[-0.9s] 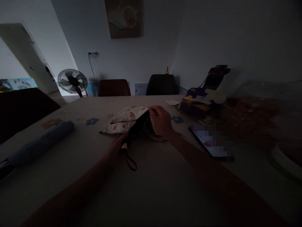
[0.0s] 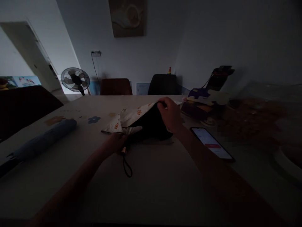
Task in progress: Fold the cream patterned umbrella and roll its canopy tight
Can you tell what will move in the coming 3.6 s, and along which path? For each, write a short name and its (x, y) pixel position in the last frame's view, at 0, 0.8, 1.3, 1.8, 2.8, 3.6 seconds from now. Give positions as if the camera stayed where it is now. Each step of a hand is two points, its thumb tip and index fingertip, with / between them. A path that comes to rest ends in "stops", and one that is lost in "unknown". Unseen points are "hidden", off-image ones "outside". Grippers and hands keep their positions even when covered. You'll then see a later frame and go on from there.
cream patterned umbrella: (139, 120) (132, 121) (130, 124) (130, 123) (130, 124) (123, 116)
left hand: (127, 136)/(124, 144) (119, 128)/(121, 130) (106, 127)/(107, 125) unknown
right hand: (159, 103)/(156, 103) (142, 105)/(142, 105) (130, 133)/(128, 130) (131, 140)/(127, 135) (136, 135)/(127, 130) (152, 124)/(150, 115)

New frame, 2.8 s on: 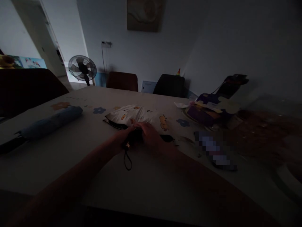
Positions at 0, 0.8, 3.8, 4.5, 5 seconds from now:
cream patterned umbrella: (137, 120) (132, 110) (127, 112) (125, 114) (130, 113)
left hand: (137, 129)/(137, 134) (124, 121)/(126, 123) (138, 125)/(136, 127) unknown
right hand: (142, 131)/(133, 125) (161, 122)/(161, 113) (136, 117)/(136, 112) (140, 111)/(139, 109) (133, 123)/(132, 118)

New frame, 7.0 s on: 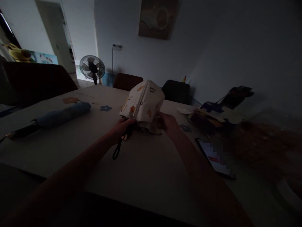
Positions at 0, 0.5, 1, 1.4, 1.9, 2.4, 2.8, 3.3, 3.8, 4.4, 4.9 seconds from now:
cream patterned umbrella: (143, 108) (148, 113) (147, 118) (147, 118) (143, 114) stops
left hand: (135, 120)/(134, 124) (137, 125)/(135, 126) (138, 126)/(140, 133) (140, 120)/(141, 131) (137, 121)/(138, 124) (138, 124)/(138, 125) (143, 125)/(137, 132) (139, 121)/(138, 129) (143, 128)/(138, 133) (138, 127)/(137, 131) (140, 121)/(138, 130)

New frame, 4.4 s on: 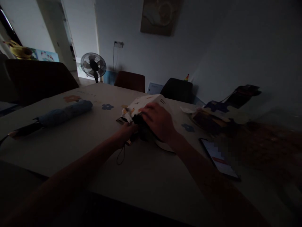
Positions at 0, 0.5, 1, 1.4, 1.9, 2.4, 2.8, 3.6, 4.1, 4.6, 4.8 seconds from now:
cream patterned umbrella: (147, 113) (147, 112) (148, 113) (153, 113) (154, 122) (144, 110) (143, 112) (146, 113) (145, 113) (148, 112) (149, 112)
left hand: (141, 127)/(140, 131) (143, 121)/(141, 129) (136, 119)/(139, 122) (142, 123)/(143, 130) (153, 131)/(147, 138) (133, 117)/(139, 125) (136, 118)/(140, 125) (146, 125)/(144, 134) (146, 124)/(143, 134) (145, 122)/(144, 134) (142, 119)/(144, 135)
right hand: (146, 110)/(141, 107) (149, 121)/(146, 112) (165, 108)/(161, 114) (169, 84)/(168, 86) (141, 98)/(141, 100) (144, 119)/(144, 127) (148, 122)/(147, 117) (147, 120)/(144, 121) (148, 117)/(145, 118) (147, 119)/(145, 120) (149, 120)/(145, 117)

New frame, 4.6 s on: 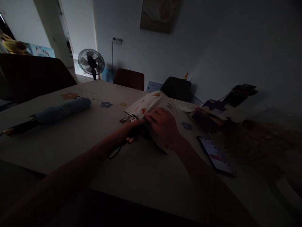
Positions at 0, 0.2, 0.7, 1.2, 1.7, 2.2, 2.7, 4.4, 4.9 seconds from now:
cream patterned umbrella: (148, 110) (149, 110) (145, 108) (140, 105) (145, 105) (152, 109) (148, 109) (141, 95) (156, 99)
left hand: (144, 120)/(143, 132) (142, 117)/(143, 132) (137, 115)/(140, 128) (129, 110)/(133, 112) (133, 112)/(137, 118) (140, 117)/(144, 130) (147, 121)/(145, 135) (143, 118)/(139, 130) (128, 105)/(131, 116)
right hand: (147, 117)/(144, 117) (148, 118)/(144, 115) (146, 124)/(145, 121) (162, 115)/(162, 117) (165, 105)/(165, 111) unknown

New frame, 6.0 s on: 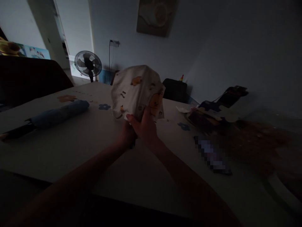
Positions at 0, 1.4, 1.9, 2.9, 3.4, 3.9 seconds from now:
cream patterned umbrella: (137, 96) (151, 120) (152, 128) (133, 109) (137, 109) (146, 111)
left hand: (141, 121)/(141, 121) (147, 146)/(147, 142) (152, 150)/(152, 148) (127, 116)/(124, 121) (131, 118)/(128, 123) (141, 125)/(143, 132)
right hand: (128, 115)/(139, 105) (152, 100)/(148, 96) (155, 101)/(155, 98) (160, 103)/(162, 104) (159, 105)/(158, 106) (151, 83)/(152, 91)

